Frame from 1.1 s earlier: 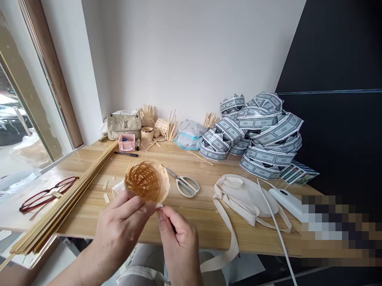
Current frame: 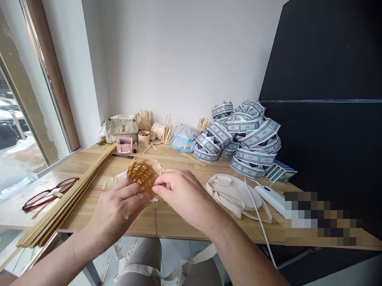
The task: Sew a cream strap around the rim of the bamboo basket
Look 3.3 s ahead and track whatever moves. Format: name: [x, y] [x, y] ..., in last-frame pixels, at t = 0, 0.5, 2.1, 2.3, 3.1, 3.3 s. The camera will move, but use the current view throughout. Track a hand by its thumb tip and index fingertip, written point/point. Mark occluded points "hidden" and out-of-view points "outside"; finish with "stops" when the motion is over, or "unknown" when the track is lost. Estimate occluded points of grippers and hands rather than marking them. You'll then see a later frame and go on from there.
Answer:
woven bamboo basket: [144, 179] [150, 198] [142, 212] [142, 208] [126, 201] [123, 203]
cream fabric strap: [154, 199] [159, 225] [150, 199] [149, 191] [124, 197] [117, 196]
sewing needle with dark thread: [155, 193] [156, 188] outside [337, 172] [164, 187] [151, 197]
left hand: [150, 197]/[151, 199] [154, 215]/[161, 219] [148, 195]/[145, 202] [149, 191]/[146, 194] [118, 191]/[124, 199] [110, 191]/[117, 199]
right hand: [157, 184]/[156, 197] [155, 184]/[156, 194] [351, 155]/[355, 167] unknown

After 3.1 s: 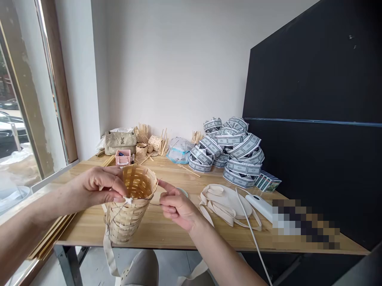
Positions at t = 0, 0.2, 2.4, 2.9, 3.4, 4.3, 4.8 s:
woven bamboo basket: [130, 205] [127, 205] [84, 193] [81, 191] [106, 202] [121, 222] [127, 225]
cream fabric strap: [128, 201] [123, 199] [84, 171] [81, 169] [112, 187] [126, 205] [130, 212]
sewing needle with dark thread: [161, 195] [149, 204] hidden hidden [206, 194] [181, 181] [181, 172]
left hand: [123, 196]/[127, 203] [118, 195]/[122, 202] [86, 171]/[84, 172] [82, 167]/[80, 170] [110, 185]/[111, 189] [122, 203]/[124, 207] [126, 208]/[130, 211]
right hand: [159, 205]/[153, 185] [148, 214]/[143, 201] unknown

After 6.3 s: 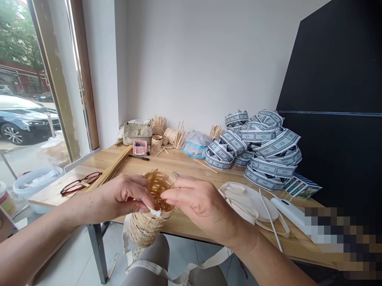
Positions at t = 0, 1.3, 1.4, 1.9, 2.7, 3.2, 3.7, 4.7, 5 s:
woven bamboo basket: [150, 211] [154, 216] [153, 217] [152, 217] [152, 217] [148, 217] [146, 218] [153, 205] [149, 201]
cream fabric strap: [155, 213] [151, 231] [150, 232] [151, 235] [148, 236] [145, 240] [149, 235] [157, 211] [156, 204]
sewing needle with dark thread: [164, 200] [160, 224] [158, 228] [157, 245] [154, 247] [152, 250] [156, 243] [159, 206] [151, 210]
left hand: [150, 207]/[156, 216] [146, 220]/[150, 233] [145, 221]/[149, 236] [145, 222]/[151, 236] [148, 223]/[147, 237] [145, 230]/[146, 246] [148, 226]/[151, 243] [151, 205]/[156, 214] [151, 198]/[157, 199]
right hand: [168, 192]/[164, 207] [164, 218]/[163, 227] [162, 219]/[165, 229] [164, 215]/[166, 228] [164, 214]/[168, 228] [162, 218]/[162, 234] [157, 219]/[161, 235] [160, 201]/[158, 205] [155, 211]/[144, 181]

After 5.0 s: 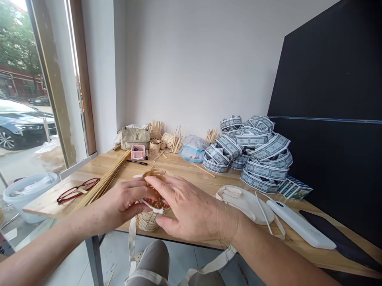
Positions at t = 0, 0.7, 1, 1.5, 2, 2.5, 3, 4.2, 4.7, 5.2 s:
woven bamboo basket: [150, 207] [149, 208] [149, 207] [153, 201] [155, 202] [156, 201] [156, 202] [157, 200] [154, 198] [153, 198]
cream fabric strap: [156, 210] [149, 202] [148, 200] [153, 204] [156, 207] [156, 210] [158, 211] [160, 206] [157, 201] [157, 200]
sewing needle with dark thread: [152, 216] [154, 208] [152, 218] [150, 220] [150, 224] [150, 227] [153, 228] [156, 223] [155, 217] [153, 216]
left hand: [151, 204]/[158, 204] [150, 200]/[157, 204] [152, 197]/[157, 203] [148, 201]/[157, 196] [149, 203]/[157, 201] [149, 205]/[159, 203] [149, 205]/[155, 206] [155, 205]/[168, 194] [150, 200]/[159, 196] [148, 199]/[157, 199]
right hand: [156, 217]/[145, 187] [156, 201]/[144, 186] [161, 202]/[144, 183] [184, 191]/[184, 177] [184, 195]/[181, 203] [183, 181]/[182, 188] [176, 171]/[176, 178] [180, 177]/[170, 184] [211, 249]/[191, 232] [182, 248]/[179, 258]

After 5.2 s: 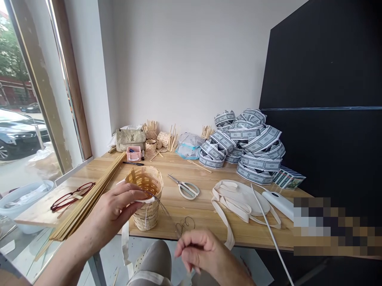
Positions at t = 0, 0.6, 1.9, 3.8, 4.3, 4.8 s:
woven bamboo basket: [146, 199] [144, 198] [144, 186] [140, 191] stops
cream fabric strap: [149, 200] [148, 198] [149, 187] [143, 187] [143, 187] [144, 192]
left hand: [140, 200]/[150, 199] [140, 198]/[146, 199] [141, 186]/[144, 193] [137, 188]/[137, 196] [136, 188]/[136, 196] [137, 194]/[138, 199]
right hand: [176, 246]/[174, 257] [179, 247]/[181, 263] [133, 229]/[134, 244] unknown

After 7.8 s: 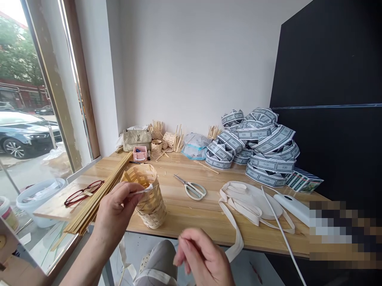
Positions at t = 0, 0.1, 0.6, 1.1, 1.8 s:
sewing needle with dark thread: [178, 248] [162, 221] [148, 201] [149, 200] [158, 190]
left hand: [140, 193]/[142, 194] [140, 193]/[142, 193] [139, 195]/[142, 197] [140, 196]/[142, 197] [145, 197]/[146, 201]
right hand: [175, 232]/[168, 241] [167, 222]/[160, 230] [153, 204]/[146, 209] [152, 204]/[145, 210] [156, 201]/[154, 189]

